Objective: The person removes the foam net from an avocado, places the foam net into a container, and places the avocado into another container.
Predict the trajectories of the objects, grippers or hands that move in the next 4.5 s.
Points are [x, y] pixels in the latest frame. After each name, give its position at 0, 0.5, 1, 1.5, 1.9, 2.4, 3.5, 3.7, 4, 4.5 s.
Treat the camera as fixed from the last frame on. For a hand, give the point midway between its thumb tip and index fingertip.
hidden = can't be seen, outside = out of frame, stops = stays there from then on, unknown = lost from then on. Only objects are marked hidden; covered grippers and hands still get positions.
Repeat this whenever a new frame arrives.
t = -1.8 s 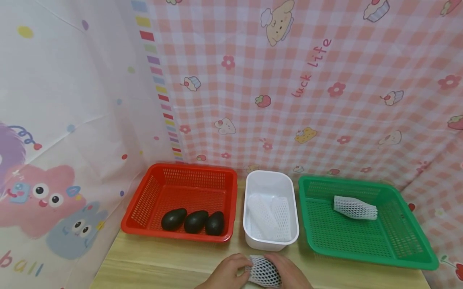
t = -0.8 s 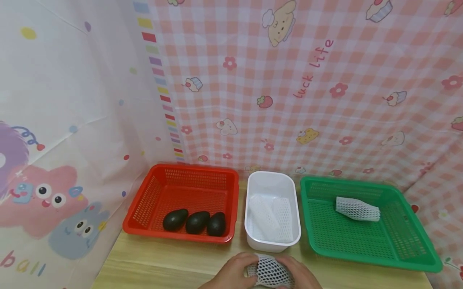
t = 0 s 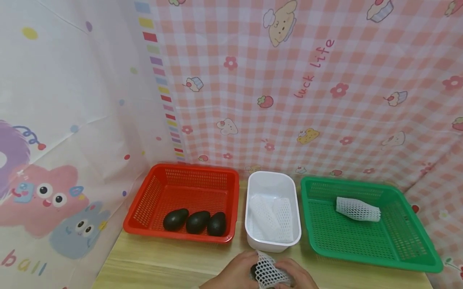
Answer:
dark avocado: [264, 273] [262, 274] [257, 272] [253, 271] [250, 269] [247, 268] [228, 248] [225, 243] [219, 234] [209, 224]
white foam net: [271, 272] [272, 274] [271, 273] [275, 272] [277, 272] [281, 272] [290, 259] [294, 254] [298, 243] [297, 228]
left hand: [261, 270] [262, 271] [258, 268] [256, 266] [253, 265] [249, 264] [228, 243] [225, 238] [220, 231] [211, 221]
right hand: [270, 268] [271, 270] [277, 272] [280, 271] [283, 271] [289, 271] [300, 261] [303, 256] [303, 246] [299, 231]

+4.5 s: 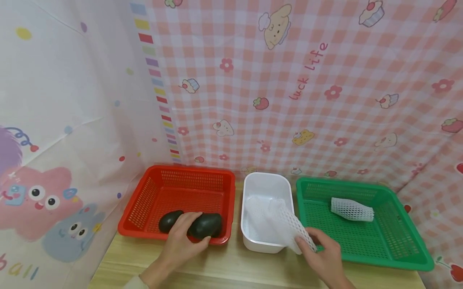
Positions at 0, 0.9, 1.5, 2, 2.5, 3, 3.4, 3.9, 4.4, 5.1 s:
dark avocado: [205, 226] [190, 214] [179, 208] [176, 207] [171, 206] [166, 204] [161, 204] [161, 204] [157, 204] [155, 206]
white foam net: [292, 229] [284, 205] [277, 193] [268, 195] stops
white foam net: [352, 210] [352, 210] [352, 210] [352, 210] [352, 210] [352, 210] [352, 210] [352, 210] [344, 204] [343, 204]
left hand: [207, 222] [193, 211] [182, 205] [179, 205] [175, 204] [170, 202] [165, 202] [164, 203] [160, 205] [158, 206]
right hand: [295, 232] [287, 208] [281, 197] [276, 196] [290, 194] [308, 192] [322, 192] [330, 197] [336, 200] [338, 202]

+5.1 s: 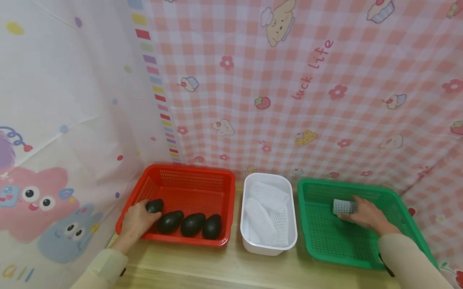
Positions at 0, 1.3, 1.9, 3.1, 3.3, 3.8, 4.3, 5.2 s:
dark avocado: [153, 207] [156, 216] [151, 219] stops
dark avocado: [353, 210] [354, 219] [355, 208] [353, 215] [350, 218] [338, 227] [324, 240] [306, 257]
white foam net: [347, 208] [351, 218] [351, 207] [347, 214] [344, 217] [333, 226] [320, 240] [303, 259]
left hand: [157, 205] [158, 214] [151, 196] [172, 196] [175, 198] [183, 202] [196, 212] [217, 232]
right hand: [340, 204] [346, 211] [347, 203] [343, 209] [339, 212] [328, 219] [314, 231] [298, 248]

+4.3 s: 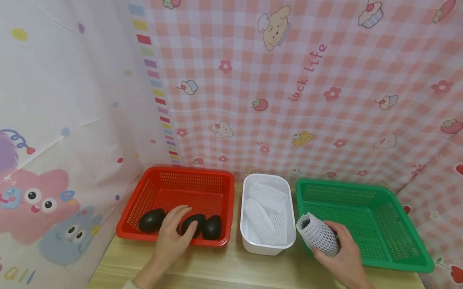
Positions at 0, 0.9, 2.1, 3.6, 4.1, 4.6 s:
dark avocado: [323, 238] [305, 254] [273, 273] [266, 278] [259, 277] [257, 277]
white foam net: [318, 234] [301, 253] [273, 272] [270, 277] stops
left hand: [196, 213] [217, 232] [239, 258] [253, 270] [256, 271] [259, 272]
right hand: [313, 230] [297, 246] [269, 268] [267, 273] stops

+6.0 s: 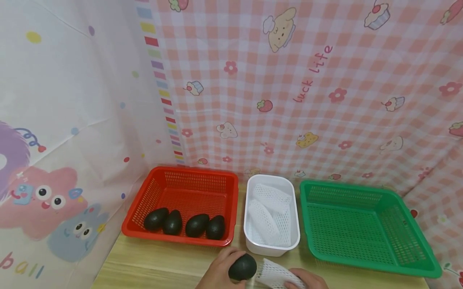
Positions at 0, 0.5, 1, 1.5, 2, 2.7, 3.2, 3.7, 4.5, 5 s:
dark avocado: [243, 268] [236, 262] [226, 250] [218, 234] [212, 225] [202, 208] [200, 204] [196, 202] stops
white foam net: [279, 275] [282, 274] [288, 267] [289, 248] [285, 231] [281, 219] [278, 216] [274, 215] stops
left hand: [245, 262] [240, 257] [230, 245] [222, 230] [216, 220] [206, 205] [202, 200] [198, 197] stops
right hand: [280, 272] [285, 272] [290, 262] [292, 245] [287, 229] [285, 220] [281, 216] [279, 215] [275, 213] [280, 212]

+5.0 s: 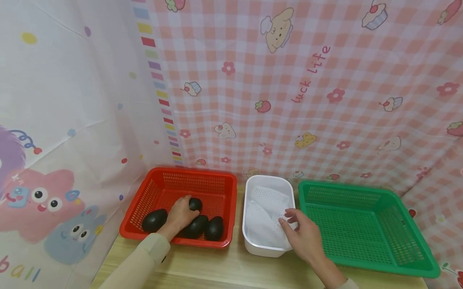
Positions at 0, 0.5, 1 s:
right hand: [279, 213] [285, 213] [294, 214]

